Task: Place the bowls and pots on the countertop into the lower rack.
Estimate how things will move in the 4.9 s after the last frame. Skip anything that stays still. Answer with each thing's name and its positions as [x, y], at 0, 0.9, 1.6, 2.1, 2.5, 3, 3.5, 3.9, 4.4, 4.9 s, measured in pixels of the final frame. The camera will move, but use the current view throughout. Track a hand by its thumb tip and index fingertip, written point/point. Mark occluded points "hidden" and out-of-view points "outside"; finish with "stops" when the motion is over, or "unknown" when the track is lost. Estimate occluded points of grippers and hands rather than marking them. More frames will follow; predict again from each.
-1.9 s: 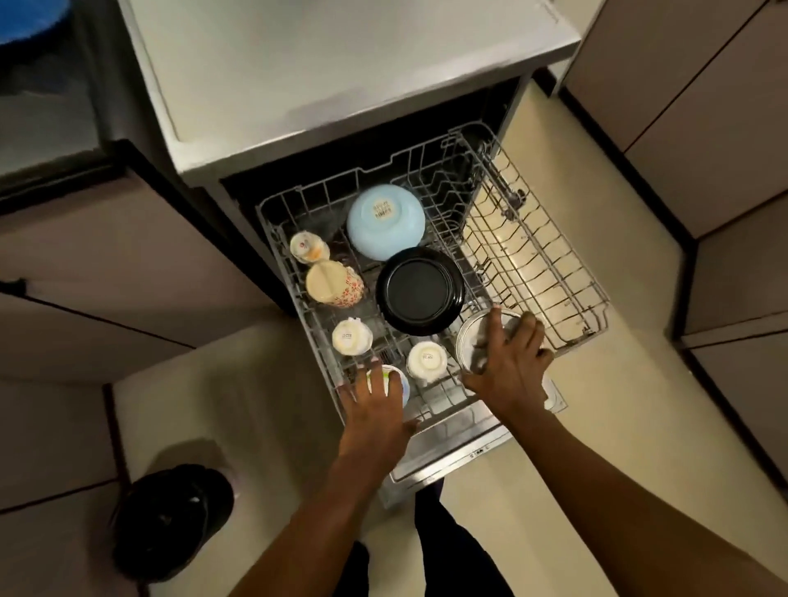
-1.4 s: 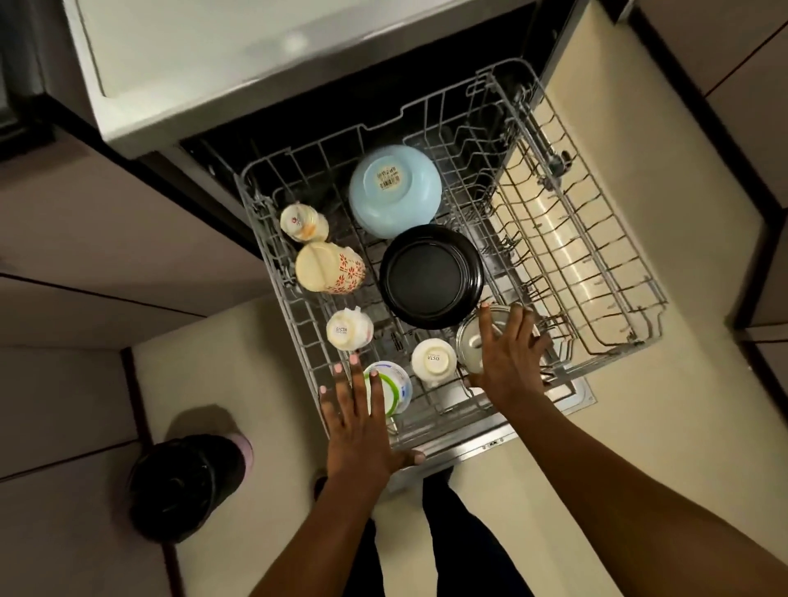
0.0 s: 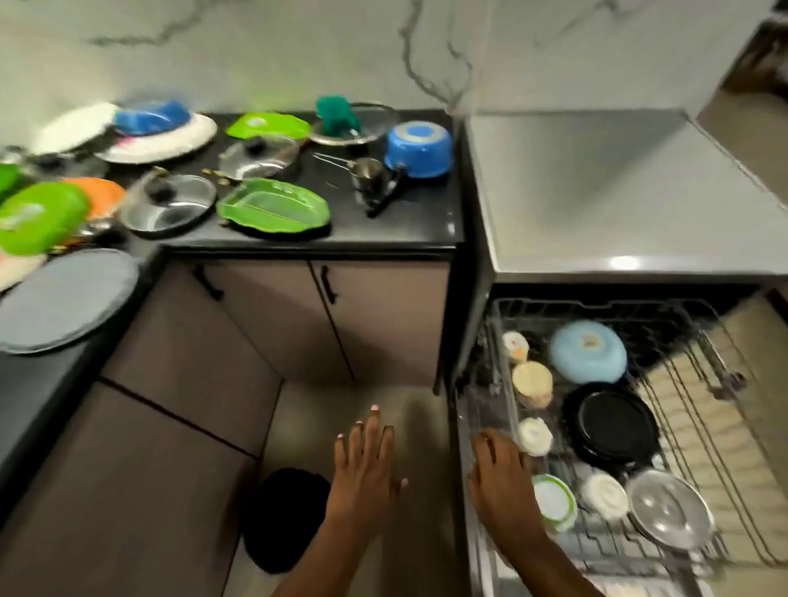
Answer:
blue saucepan: [419, 149] [419, 149] [424, 157] [429, 155] [434, 157] [451, 193] [553, 383] [668, 428] [686, 395] [655, 362]
left hand: [404, 483]/[386, 423] [258, 309]/[226, 275] [345, 202]/[349, 192] [343, 211]/[352, 192] [347, 209]/[353, 189] [349, 224]/[362, 215] [438, 354]/[445, 336] [564, 407]/[560, 378] [584, 395]/[540, 353] [667, 401]/[629, 344]
right hand: [480, 474]/[479, 449] [339, 296]/[336, 272] [395, 163]/[414, 173] [402, 161]/[426, 170] [419, 170]/[443, 171] [439, 226]/[458, 223] [544, 435]/[567, 423] [678, 490]/[698, 498] [723, 437]/[735, 438] [686, 392]/[689, 392]

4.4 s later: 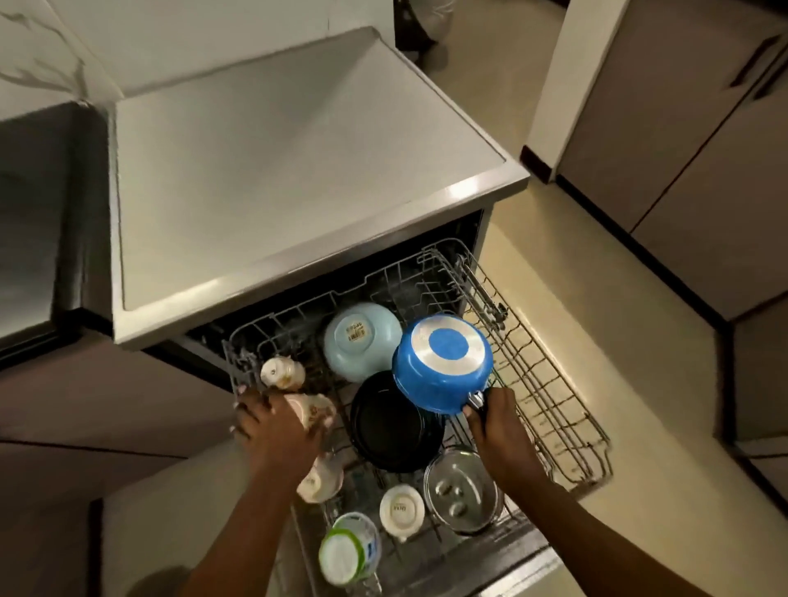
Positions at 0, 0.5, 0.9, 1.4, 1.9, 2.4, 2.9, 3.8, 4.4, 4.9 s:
blue saucepan: [443, 362] [430, 320] [435, 307] [433, 304] [433, 304] [433, 304] [433, 304] hidden hidden hidden
left hand: [330, 423]/[268, 394] [428, 377]/[378, 328] [424, 379]/[378, 326] [423, 377]/[378, 326] [404, 366]/[372, 332] [241, 540]/[213, 470] outside outside outside outside
right hand: [468, 407]/[478, 405] [449, 353]/[455, 349] [450, 340]/[460, 330] [455, 332]/[463, 326] [454, 384]/[466, 354] [293, 477]/[300, 454] outside outside outside outside

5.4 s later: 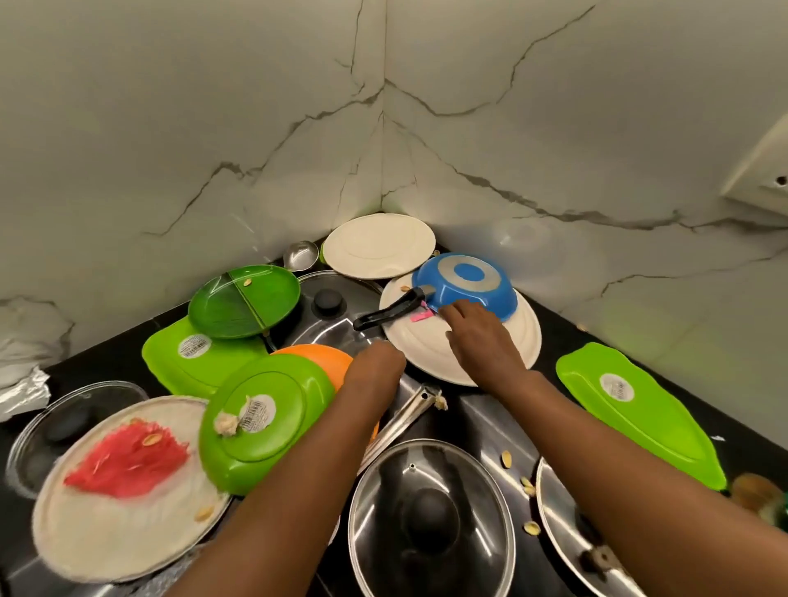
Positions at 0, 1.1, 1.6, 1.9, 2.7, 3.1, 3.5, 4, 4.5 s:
blue frying pan: [465, 284] [472, 284] [522, 286] [564, 350] outside hidden hidden hidden hidden
left hand: [384, 373]/[394, 357] [380, 365]/[388, 349] [376, 369]/[384, 356] [379, 394]/[386, 391] outside/[563, 595] outside unknown
right hand: [457, 332]/[444, 313] [428, 298]/[408, 287] [470, 266]/[450, 238] [551, 266]/[546, 211] outside unknown

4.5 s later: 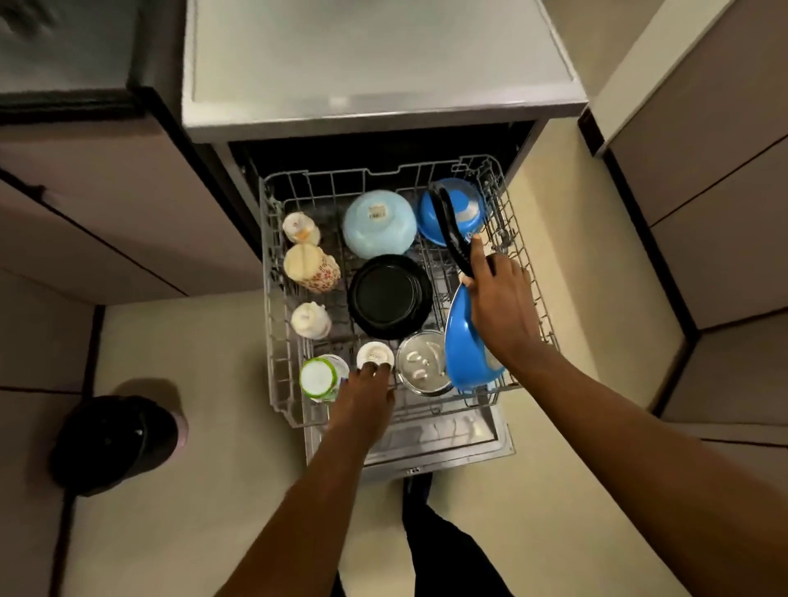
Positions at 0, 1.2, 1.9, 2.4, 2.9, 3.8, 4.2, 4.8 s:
folding wire rack shelf: [523, 252] [523, 252] [520, 257] [515, 258] [499, 259] [507, 271] stops
left hand: [391, 390]/[385, 365] [404, 400]/[397, 404] [405, 400]/[397, 406] [408, 399]/[414, 396] [403, 398]/[410, 391] [85, 457]/[98, 427] outside outside
right hand: [471, 284]/[482, 243] [459, 283]/[468, 271] [530, 305]/[539, 281] [519, 311]/[522, 288] [499, 316]/[501, 295] [263, 412]/[236, 391] [100, 356]/[89, 347] outside

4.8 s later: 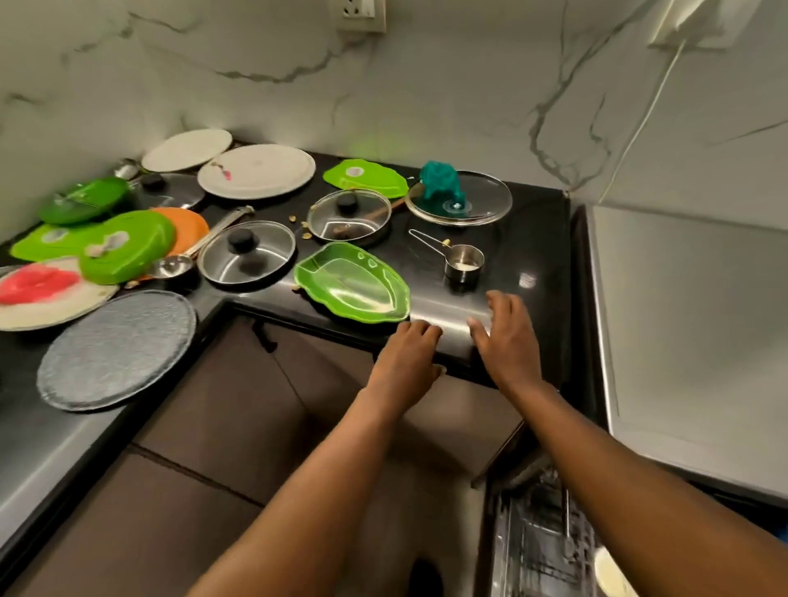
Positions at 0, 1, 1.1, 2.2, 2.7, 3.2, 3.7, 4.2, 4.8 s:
steel measuring cup with wire handle: [464, 265] [475, 264] [485, 270] outside outside outside outside outside outside
left hand: [442, 371]/[435, 335] [465, 346]/[457, 290] [465, 345]/[455, 297] outside outside outside outside outside outside
right hand: [471, 322]/[488, 300] [461, 278]/[488, 246] [471, 285]/[497, 252] outside outside outside outside outside outside

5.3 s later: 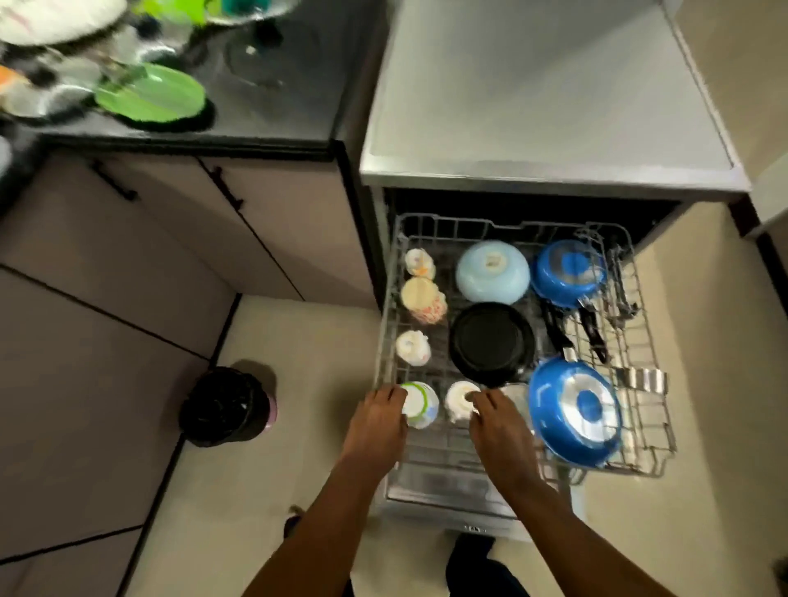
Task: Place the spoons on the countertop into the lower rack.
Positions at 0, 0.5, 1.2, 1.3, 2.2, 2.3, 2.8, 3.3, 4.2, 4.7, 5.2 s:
steel ladle: hidden outside outside outside outside outside outside outside [199, 202] [517, 305] [782, 316]
left hand: [402, 416]/[405, 393] [163, 367]/[173, 348] outside outside outside outside outside outside [176, 263]/[179, 245] [386, 317]/[391, 297] [555, 374]/[551, 350]
right hand: [479, 426]/[472, 404] [265, 337]/[269, 329] [90, 186]/[77, 169] [68, 156]/[55, 142] outside outside outside outside [192, 194]/[193, 188] [530, 311]/[535, 308] outside

